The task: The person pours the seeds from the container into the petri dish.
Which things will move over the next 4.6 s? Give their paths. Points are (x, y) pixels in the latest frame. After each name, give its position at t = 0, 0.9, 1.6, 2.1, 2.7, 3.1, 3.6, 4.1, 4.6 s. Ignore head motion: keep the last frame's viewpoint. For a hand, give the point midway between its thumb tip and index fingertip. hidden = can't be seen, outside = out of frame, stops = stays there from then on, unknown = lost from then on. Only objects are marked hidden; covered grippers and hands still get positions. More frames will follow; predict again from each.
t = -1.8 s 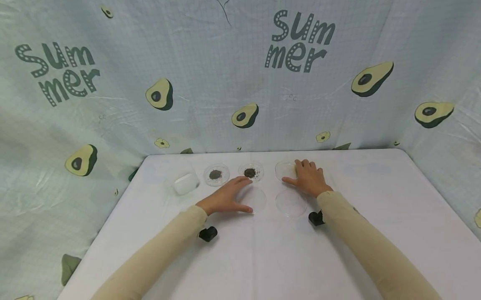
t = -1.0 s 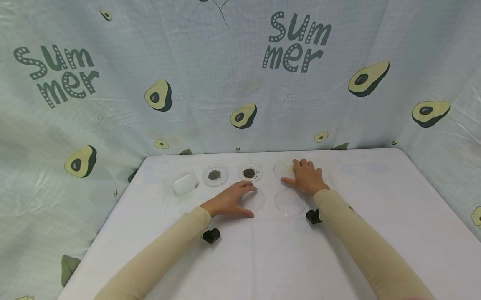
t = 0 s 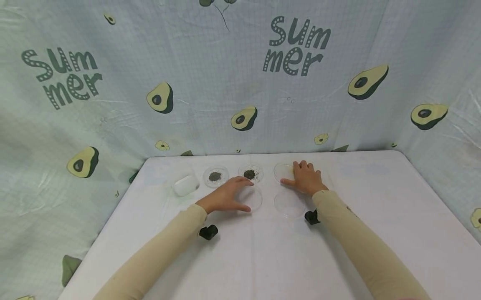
clear petri dish lid: (250, 198) (249, 192) (250, 187) (251, 183) (251, 176) stops
left hand: (249, 197) (249, 191) (251, 186) (252, 181) (254, 176) (254, 172) (252, 174) (245, 169) (216, 162)

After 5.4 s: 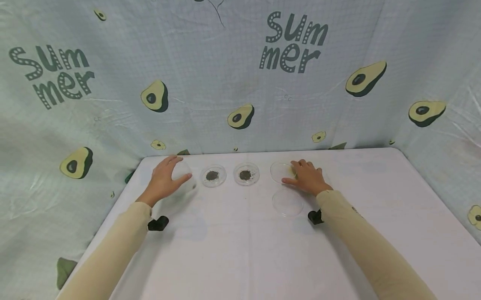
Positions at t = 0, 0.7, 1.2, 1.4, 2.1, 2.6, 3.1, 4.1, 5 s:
clear plastic seed container: (178, 179) (178, 179) (178, 179) (178, 178) (182, 174) (192, 167) (206, 164) (227, 158) (242, 154)
left hand: (183, 167) (170, 175) (170, 177) (171, 177) (173, 172) (185, 167) (199, 163) (219, 157) (234, 153)

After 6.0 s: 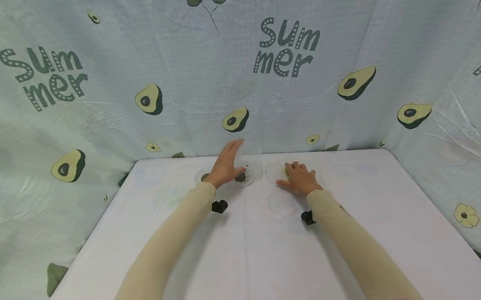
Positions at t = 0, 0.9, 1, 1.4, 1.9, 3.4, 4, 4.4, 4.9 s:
clear plastic seed container: (248, 158) (259, 161) (260, 161) (265, 161) (267, 160) (257, 159) (251, 159) (246, 163) (238, 170)
left hand: (242, 154) (258, 157) (260, 158) (266, 155) (268, 156) (254, 154) (244, 155) (238, 160) (229, 168)

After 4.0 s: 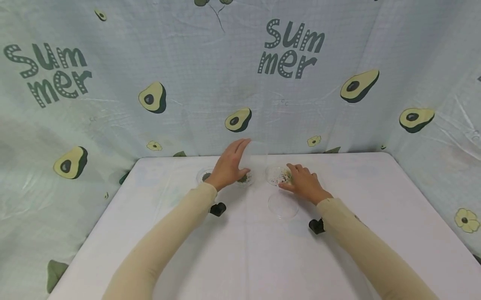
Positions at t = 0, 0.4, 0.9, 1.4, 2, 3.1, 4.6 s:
clear plastic seed container: (253, 159) (249, 164) (240, 170) (229, 175) (216, 182) (190, 191) (179, 189)
clear petri dish lid: (283, 205) (283, 205) (283, 205) (283, 205) (283, 205) (282, 204) (284, 190)
left hand: (247, 155) (241, 160) (231, 168) (221, 174) (209, 180) (183, 189) (172, 180)

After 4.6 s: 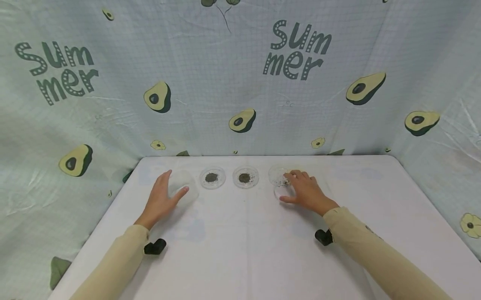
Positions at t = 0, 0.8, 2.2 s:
clear petri dish lid: (287, 192) (284, 184) (281, 176)
right hand: (279, 187) (276, 182) (274, 176)

